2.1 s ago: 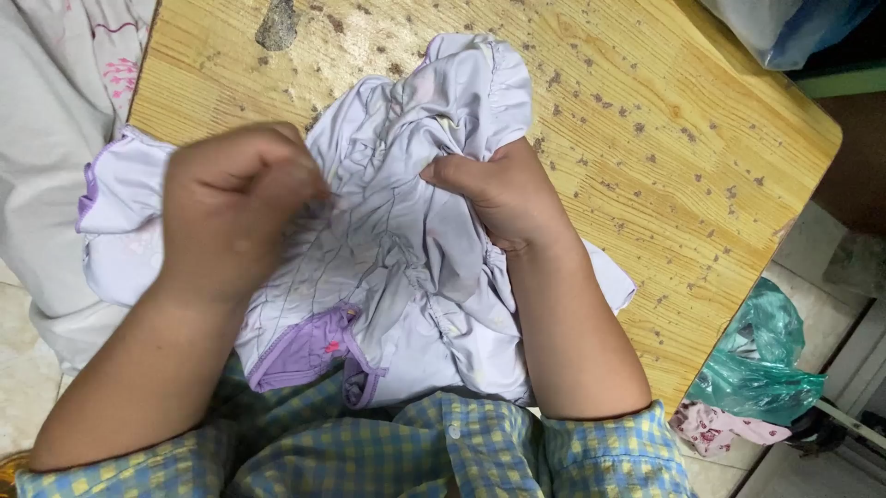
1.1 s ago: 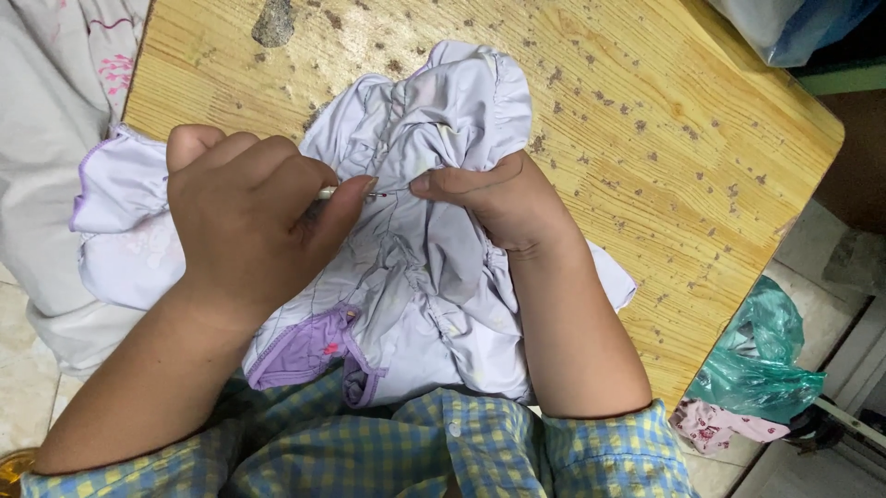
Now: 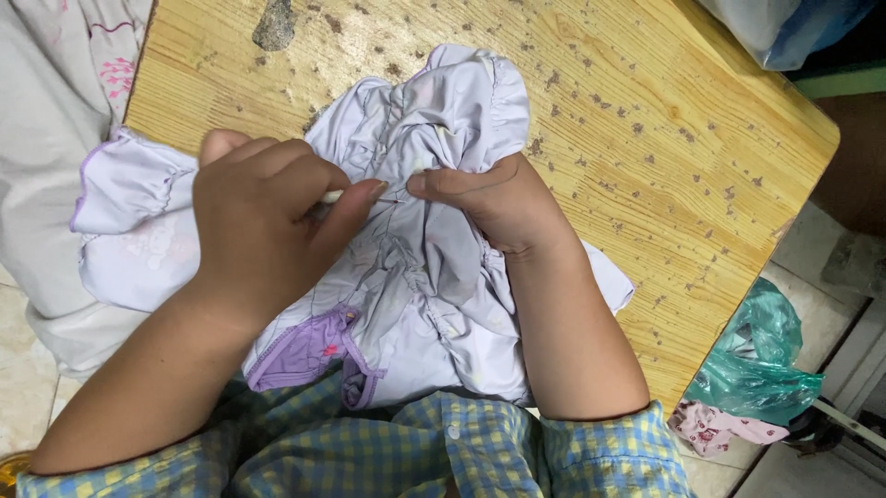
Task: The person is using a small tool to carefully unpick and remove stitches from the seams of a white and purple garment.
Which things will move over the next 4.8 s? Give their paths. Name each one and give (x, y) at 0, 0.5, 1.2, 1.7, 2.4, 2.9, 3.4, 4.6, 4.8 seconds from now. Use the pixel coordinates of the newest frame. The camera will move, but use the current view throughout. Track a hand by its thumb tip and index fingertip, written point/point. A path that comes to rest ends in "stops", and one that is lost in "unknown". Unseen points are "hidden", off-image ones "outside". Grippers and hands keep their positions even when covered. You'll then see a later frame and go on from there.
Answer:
small white-handled seam ripper: (336, 196) (335, 198) (334, 200) (336, 198) (304, 178) (333, 201) (360, 223) (361, 222) (346, 228)
left hand: (380, 179)/(333, 211) (282, 147)/(304, 192) (373, 178)/(318, 214) (379, 178)/(320, 214) (290, 131)/(302, 178) (315, 181)/(323, 201) (358, 223)/(363, 206) (361, 220)/(370, 206) (355, 228)/(369, 214)
right hand: (408, 185)/(407, 146) (415, 180)/(413, 124) (420, 178)/(417, 174) (421, 179)/(420, 173) (400, 212)/(404, 145) (395, 230)/(398, 122) (418, 194)/(418, 141) (417, 194)/(417, 147) (417, 192)/(420, 137)

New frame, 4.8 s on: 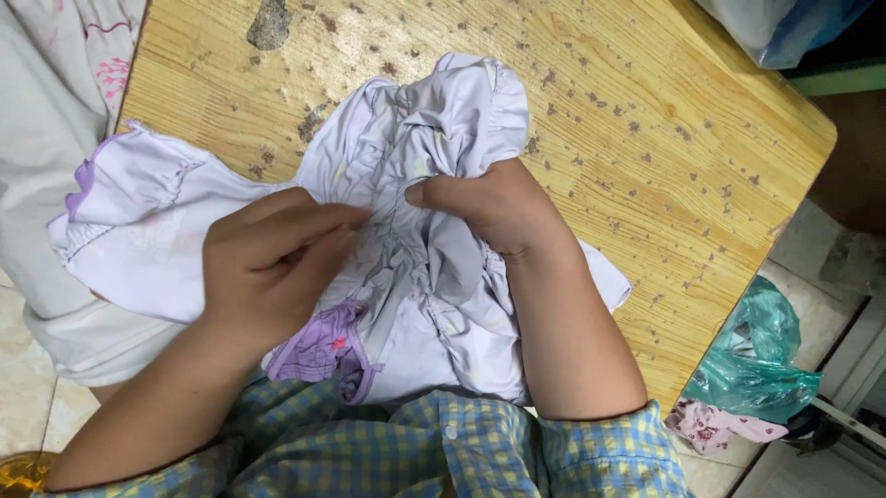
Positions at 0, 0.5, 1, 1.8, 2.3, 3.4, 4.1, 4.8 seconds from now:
white and purple garment: (406, 255) (406, 251) (405, 251) (402, 252) (404, 257) (410, 231) stops
small white-handled seam ripper: (341, 227) (353, 222) (353, 217) (345, 224) (365, 209) (342, 147) (358, 187) (360, 187)
left hand: (350, 227)/(364, 213) (355, 221)/(357, 211) (352, 214)/(356, 206) (354, 223)/(362, 210) (368, 212)/(375, 207) (376, 158)/(378, 152) (374, 181)/(363, 166) (374, 183)/(361, 170)
right hand: (413, 192)/(416, 136) (409, 191)/(419, 170) (410, 191)/(415, 180) (398, 209)/(411, 127) (395, 234)/(383, 167) (416, 167)/(424, 114) (422, 169)/(429, 106) (420, 170)/(422, 136)

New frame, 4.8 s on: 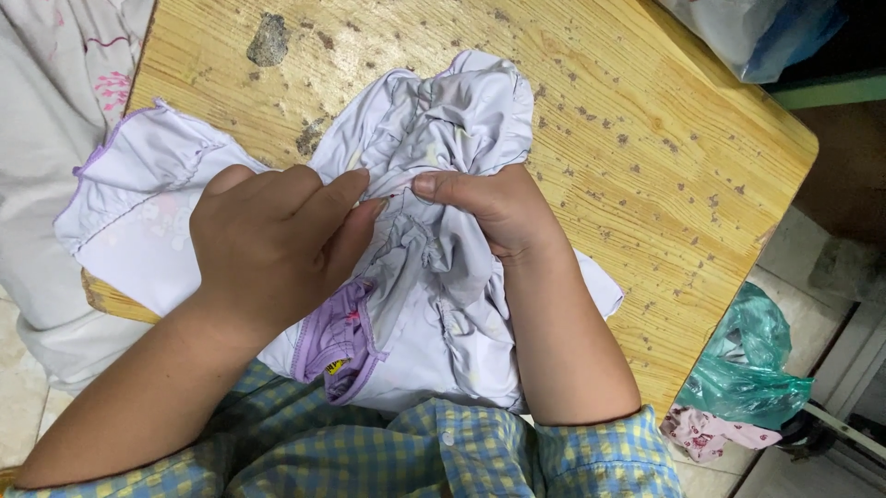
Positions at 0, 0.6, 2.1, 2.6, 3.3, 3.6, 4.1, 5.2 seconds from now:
left hand: (372, 199)/(360, 187) (315, 175)/(333, 193) (367, 204)/(357, 212) (204, 150)/(242, 151) (365, 205)/(357, 211) (369, 204)/(361, 215) (319, 197)/(331, 199) (361, 207)/(349, 214)
right hand: (417, 186)/(419, 153) (414, 190)/(430, 123) (411, 201)/(419, 132) (411, 200)/(418, 151) (416, 195)/(419, 168) (417, 197)/(419, 167) (414, 194)/(418, 170) (424, 180)/(435, 169)

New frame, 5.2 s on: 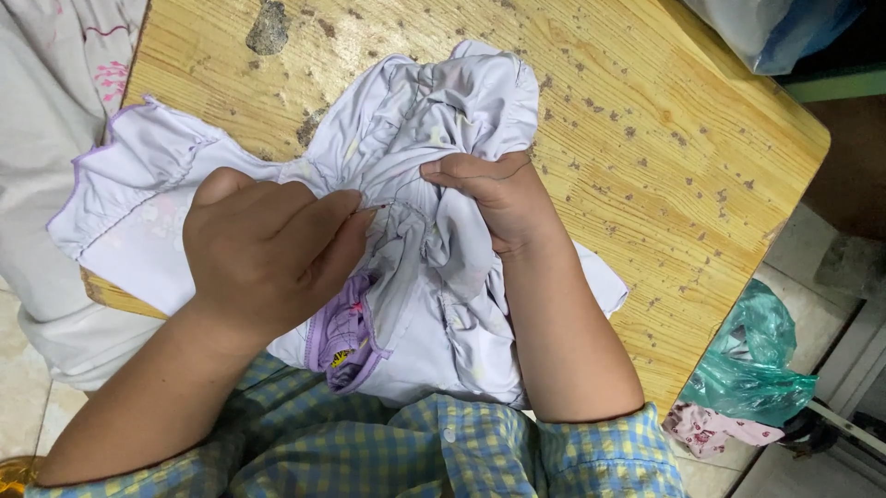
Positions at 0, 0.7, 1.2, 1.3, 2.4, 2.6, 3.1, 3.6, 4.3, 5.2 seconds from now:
white and purple garment: (407, 243) (406, 244) (404, 247) (405, 244) (405, 242) (406, 242) (406, 245) (402, 251) (404, 248) (425, 224)
small white-handled seam ripper: (360, 210) (335, 233) (326, 217) (325, 214) (351, 208) (353, 210) (353, 209) (341, 194) (325, 175) (375, 183)
left hand: (363, 200)/(350, 207) (366, 210)/(368, 220) (367, 201)/(365, 219) (364, 199)/(362, 216) (360, 198)/(355, 211) (360, 198)/(353, 214) (363, 193)/(360, 212) (324, 193)/(332, 195) (360, 174)/(354, 164) (380, 201)/(373, 222)
right hand: (426, 173)/(438, 162) (421, 171)/(431, 161) (396, 210)/(409, 94) (396, 207)/(412, 96) (402, 211)/(408, 109) (400, 208)/(412, 101) (398, 226)/(392, 136) (398, 235)/(398, 115) (420, 208)/(420, 164) (436, 183)/(440, 107)

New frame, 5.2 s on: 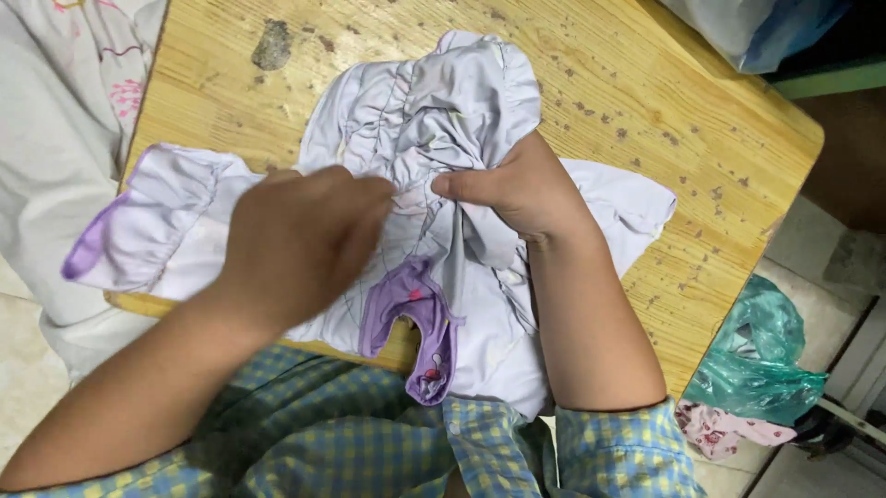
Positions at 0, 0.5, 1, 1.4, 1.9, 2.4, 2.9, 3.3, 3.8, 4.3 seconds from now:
small white-handled seam ripper: (374, 186) (400, 190) (402, 189) (404, 192) (402, 193) (400, 194) (395, 219) (402, 194) (405, 199) (407, 205)
left hand: (378, 203)/(373, 223) (387, 196)/(399, 187) (388, 196)/(401, 187) (391, 198)/(407, 189) (366, 198)/(379, 183) (386, 197)/(397, 190) (380, 218)/(403, 208) (389, 198)/(400, 191) (388, 227)/(411, 221) (392, 210)/(403, 203)

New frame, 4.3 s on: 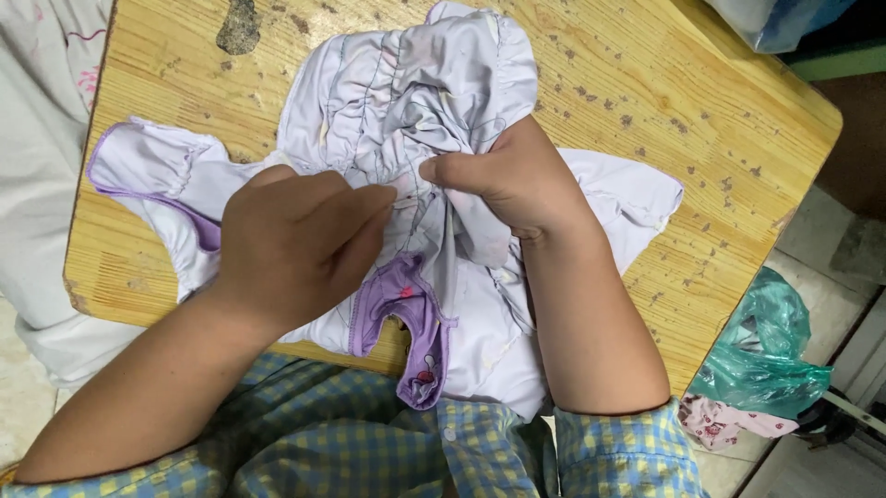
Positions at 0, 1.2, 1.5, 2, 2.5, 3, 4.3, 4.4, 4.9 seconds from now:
small white-handled seam ripper: (393, 203) (391, 199) (390, 198) (399, 203) (374, 199) hidden (370, 209) (372, 210) (301, 239)
left hand: (376, 209)/(388, 201) (372, 206)/(385, 206) (379, 203)/(388, 197) (389, 208)/(401, 207) (371, 202)/(381, 189) (400, 275)/(415, 264) (371, 200)/(385, 205) (378, 203)/(390, 203) (367, 237)/(369, 236)
right hand: (423, 168)/(423, 109) (424, 164)/(434, 91) (421, 164)/(430, 87) (422, 163)/(428, 89) (420, 217)/(406, 107) (416, 193)/(410, 103) (419, 181)/(416, 114) (420, 182)/(418, 124) (418, 172)/(415, 127)

